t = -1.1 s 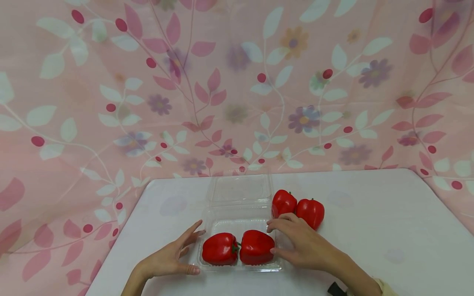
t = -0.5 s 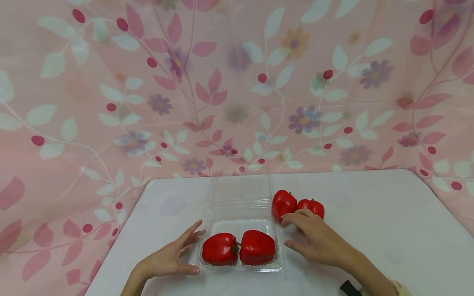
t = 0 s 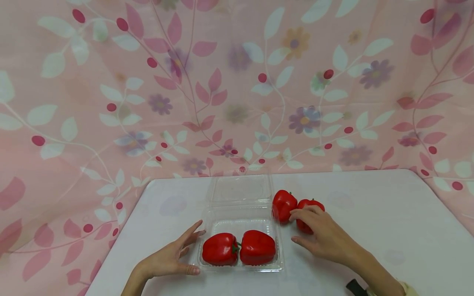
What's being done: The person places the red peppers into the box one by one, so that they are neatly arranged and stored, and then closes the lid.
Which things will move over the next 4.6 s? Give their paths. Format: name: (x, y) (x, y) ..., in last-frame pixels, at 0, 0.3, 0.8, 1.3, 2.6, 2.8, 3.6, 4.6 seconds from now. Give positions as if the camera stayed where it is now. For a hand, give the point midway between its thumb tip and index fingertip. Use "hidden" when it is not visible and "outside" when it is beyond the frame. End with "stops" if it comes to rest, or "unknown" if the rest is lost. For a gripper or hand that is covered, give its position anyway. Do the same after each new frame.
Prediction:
right hand: (291, 232) (293, 230) (300, 226) (304, 222) (310, 218) stops

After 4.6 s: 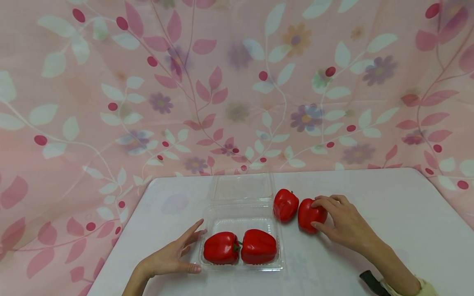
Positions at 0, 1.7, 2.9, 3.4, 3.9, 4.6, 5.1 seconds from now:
red bell pepper: (313, 215) (314, 216) (314, 217) (314, 217) (317, 215) (311, 205) (296, 196)
right hand: (313, 218) (317, 219) (316, 216) (316, 217) (320, 216) (316, 204) (301, 196)

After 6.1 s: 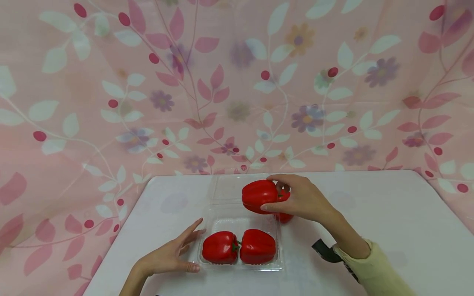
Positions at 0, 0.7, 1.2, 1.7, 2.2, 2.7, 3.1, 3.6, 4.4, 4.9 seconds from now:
red bell pepper: (260, 197) (237, 201) (227, 206) (223, 211) (222, 217) stops
right hand: (264, 195) (239, 199) (229, 204) (224, 210) (223, 217) (222, 221) (222, 222) (224, 221) (235, 211) (243, 208)

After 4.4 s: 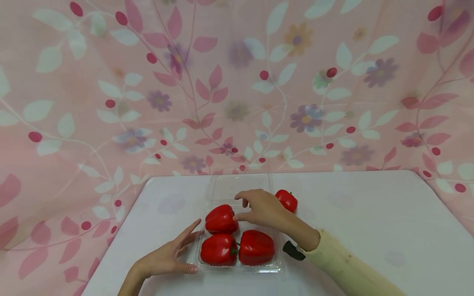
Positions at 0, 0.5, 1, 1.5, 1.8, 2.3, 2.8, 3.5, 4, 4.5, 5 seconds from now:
right hand: (233, 212) (242, 209) (251, 206) (261, 204) (266, 203) (272, 203) (279, 202) (285, 203) (287, 203) (288, 203) (290, 205)

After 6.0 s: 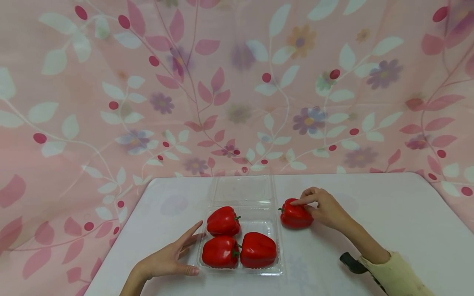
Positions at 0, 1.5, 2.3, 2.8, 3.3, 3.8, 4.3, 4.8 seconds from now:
red bell pepper: (297, 214) (297, 214) (297, 214) (297, 214) (298, 214) (301, 208) (295, 204) (285, 202)
right hand: (299, 208) (292, 208) (291, 211) (290, 212) (290, 213) (294, 206) (289, 201) (279, 200)

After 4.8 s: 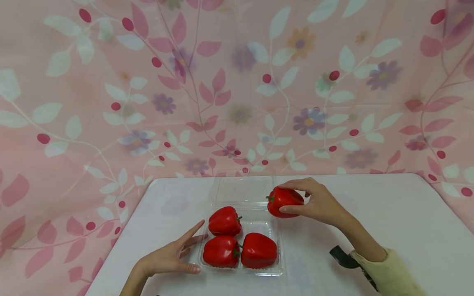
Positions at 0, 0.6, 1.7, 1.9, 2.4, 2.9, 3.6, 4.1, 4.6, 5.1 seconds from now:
red bell pepper: (286, 202) (270, 207) (259, 216) (259, 217) (258, 217) (258, 217) (258, 218) (258, 223) stops
right hand: (280, 200) (263, 205) (250, 216) (250, 217) (252, 220) (252, 221) (254, 223) (254, 228) (254, 227) (258, 217)

